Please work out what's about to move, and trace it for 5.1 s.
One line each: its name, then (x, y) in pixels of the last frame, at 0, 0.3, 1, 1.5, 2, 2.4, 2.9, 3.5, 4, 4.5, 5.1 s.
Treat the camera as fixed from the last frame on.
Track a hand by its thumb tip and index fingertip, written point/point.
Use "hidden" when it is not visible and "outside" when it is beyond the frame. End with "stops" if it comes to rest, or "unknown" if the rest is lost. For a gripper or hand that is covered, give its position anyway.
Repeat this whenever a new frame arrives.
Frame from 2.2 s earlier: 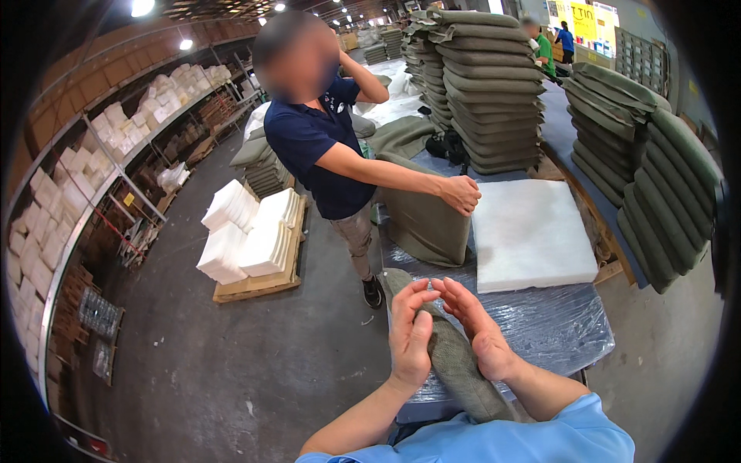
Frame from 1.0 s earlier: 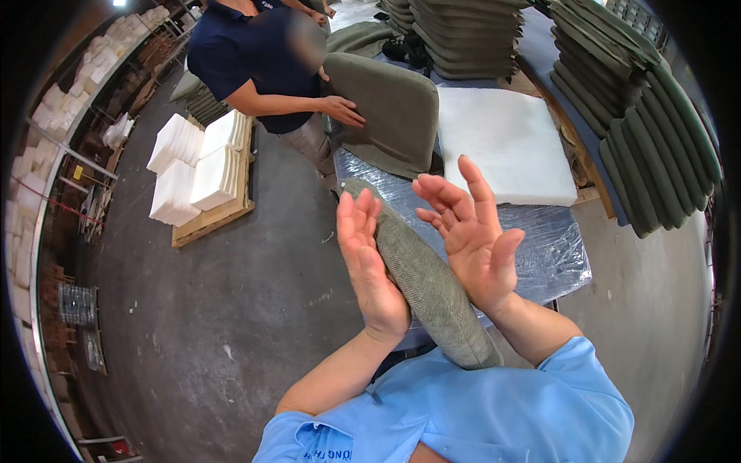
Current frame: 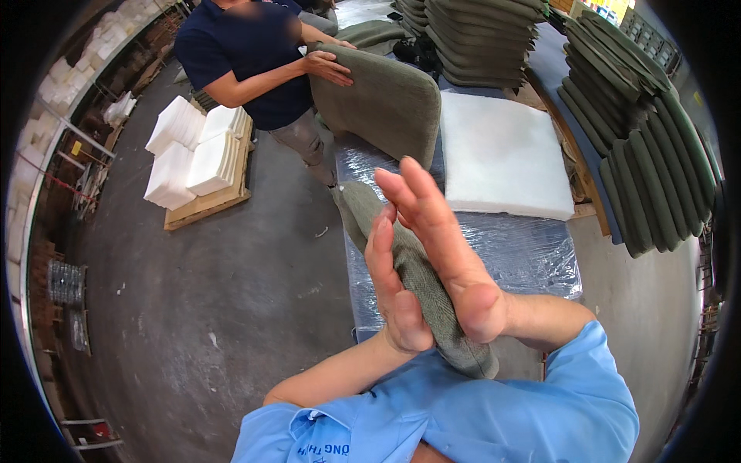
olive green fabric-covered cushion: (424, 287) (443, 287) (443, 289) (479, 290) (452, 282) (448, 284) (451, 286) (442, 302) (432, 297) (429, 299) (418, 319)
left hand: (404, 301)/(374, 225) (411, 284)/(406, 224) (435, 238)/(461, 231) (469, 247)/(492, 262) (424, 269)/(409, 201) (410, 272)/(404, 213) (427, 254)/(415, 225) (419, 290)/(401, 268) (400, 309)/(385, 284) (398, 333)/(386, 285) (375, 340)/(370, 297)
right hand: (512, 312)/(414, 158) (503, 247)/(440, 185) (458, 381)/(422, 305) (410, 375)/(435, 341) (429, 217)/(436, 203) (418, 277)/(440, 210) (426, 266)/(448, 219) (422, 286)/(439, 253) (416, 326)/(428, 259) (393, 325)/(418, 279) (377, 323)/(396, 290)

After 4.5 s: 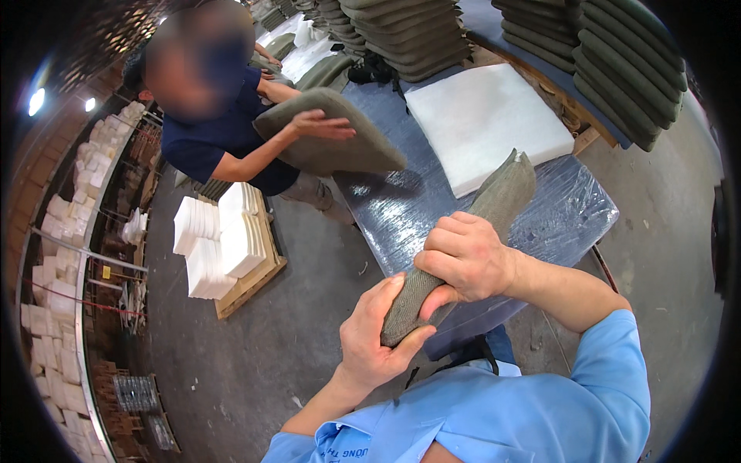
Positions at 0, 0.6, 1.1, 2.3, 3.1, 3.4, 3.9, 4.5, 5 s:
olive green fabric-covered cushion: (446, 278) (445, 300) (452, 273) (450, 281) (433, 290) (430, 292) (436, 299) (428, 314) (441, 324)
left hand: (429, 320)/(399, 279) (413, 335)/(393, 297) (432, 348)/(413, 302) (413, 330)/(390, 274) (397, 316)/(370, 301) (395, 311)/(378, 322) (428, 349)/(404, 312) (424, 370)/(415, 320) (426, 334)/(433, 301)
right hand: (423, 314)/(430, 264) (406, 317)/(415, 281) (416, 307)/(433, 281) (387, 260)/(413, 252) (414, 303)/(415, 254) (417, 310)/(427, 270) (412, 327)/(434, 301) (437, 320)/(427, 282) (421, 305)/(446, 285)

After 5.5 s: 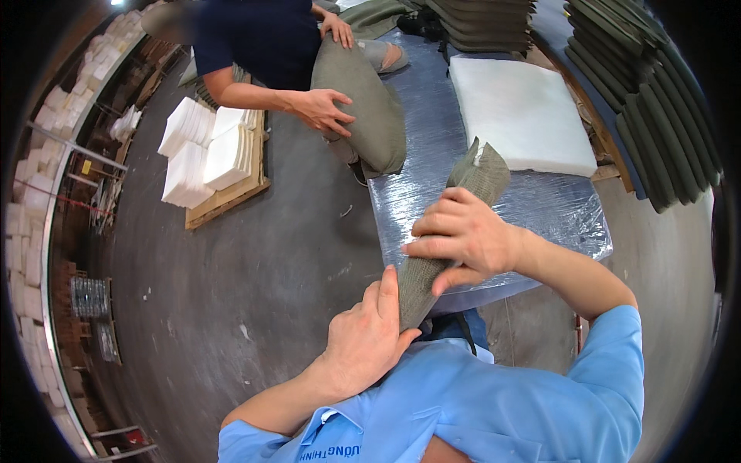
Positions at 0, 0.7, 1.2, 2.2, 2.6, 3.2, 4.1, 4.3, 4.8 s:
olive green fabric-covered cushion: (421, 278) (410, 281) (406, 282) (414, 254) (423, 261) (443, 249) (463, 235) (463, 242) (482, 246)
left hand: (417, 333)/(388, 270) (406, 301)/(386, 292) (403, 299)/(394, 295) (416, 272)/(400, 267) (424, 284)/(411, 279) (450, 267)/(427, 257) (461, 257)/(445, 253) (471, 258)/(443, 233) (486, 270)/(463, 239)
right hand: (434, 286)/(414, 245) (420, 286)/(413, 258) (418, 294)/(426, 271) (443, 257)/(415, 228) (445, 262)/(435, 242) (472, 248)/(448, 221) (490, 175)/(477, 165) (499, 250)/(476, 208) (523, 150)/(510, 143)

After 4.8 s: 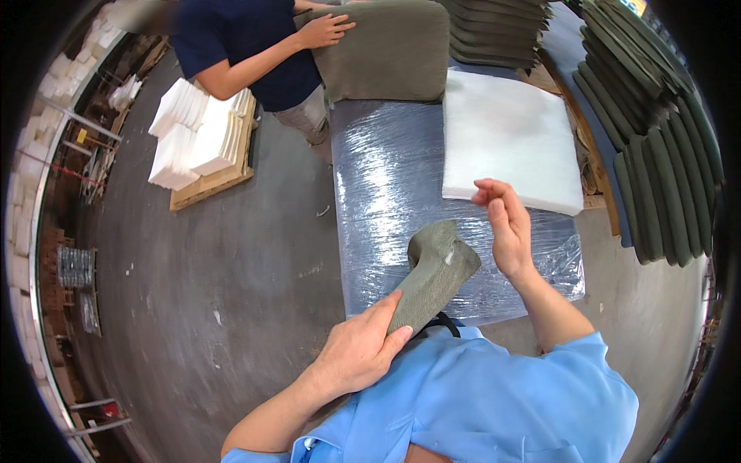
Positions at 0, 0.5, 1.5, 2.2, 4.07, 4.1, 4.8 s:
olive green fabric-covered cushion: (412, 303) (413, 317) (401, 274) (426, 286) (381, 307) (379, 307) (425, 274)
left hand: (409, 331)/(396, 292) (444, 227)/(449, 209) (437, 181)/(448, 194) (373, 135)/(384, 149) (270, 243)/(295, 233) (270, 242)/(296, 232) (316, 209)/(333, 195)
right hand: (478, 209)/(468, 194) (473, 231)/(465, 240) (488, 229)/(494, 221) (427, 402)/(464, 354) (462, 390)/(429, 316) (463, 387)/(428, 316) (315, 179)/(322, 187)

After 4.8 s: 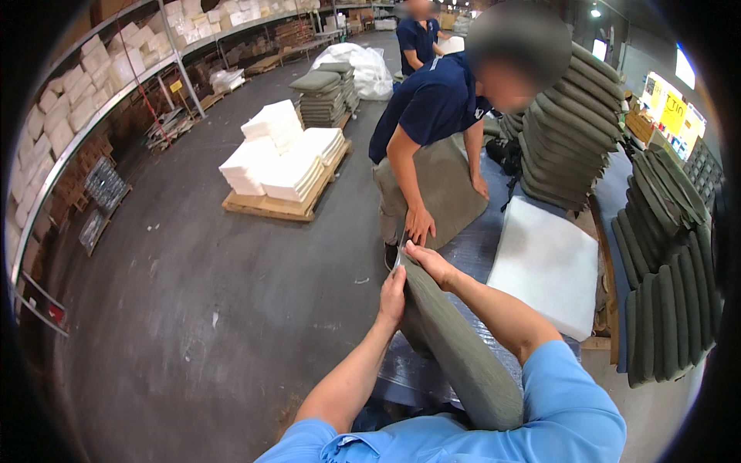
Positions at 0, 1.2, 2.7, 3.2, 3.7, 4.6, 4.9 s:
olive green fabric-covered cushion: (457, 347) (463, 346) (459, 329) (472, 344) (456, 344) (429, 397) (408, 405)
left hand: (399, 264)/(410, 261) (400, 281)/(406, 282) (383, 264)/(408, 276) (418, 272)/(430, 289) (409, 273)/(415, 280) (343, 332)/(344, 339) (345, 335)/(349, 340)
right hand: (406, 242)/(401, 252) (421, 266)/(408, 273) (424, 254)/(422, 268) (405, 259)/(417, 265) (412, 252)/(424, 260) (525, 352)/(511, 361) (530, 371)/(520, 379)

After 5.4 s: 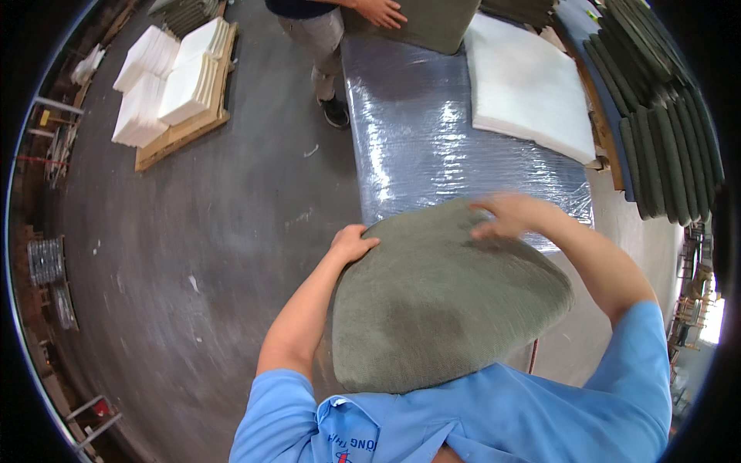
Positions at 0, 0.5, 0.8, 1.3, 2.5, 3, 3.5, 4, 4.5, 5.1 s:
olive green fabric-covered cushion: (440, 299) (431, 311) (425, 314) (433, 309) (442, 297) (434, 305) (436, 304) (441, 286) (429, 198) (421, 213)
left hand: (375, 237)/(368, 234) (376, 221)/(372, 217) (376, 220)/(370, 221) (377, 221)/(367, 222) (359, 301)/(329, 300) (361, 265)/(332, 281) (345, 242)/(342, 257) (311, 301)/(324, 284) (362, 228)/(341, 173) (410, 231)/(383, 185)
right hand: (476, 237)/(476, 207) (406, 223)/(416, 217) (401, 227)/(418, 228) (428, 221)/(434, 211) (500, 277)/(519, 262) (482, 243)/(507, 250) (468, 223)/(480, 234) (520, 217)/(501, 228) (486, 208)/(482, 203) (465, 187)/(476, 182)

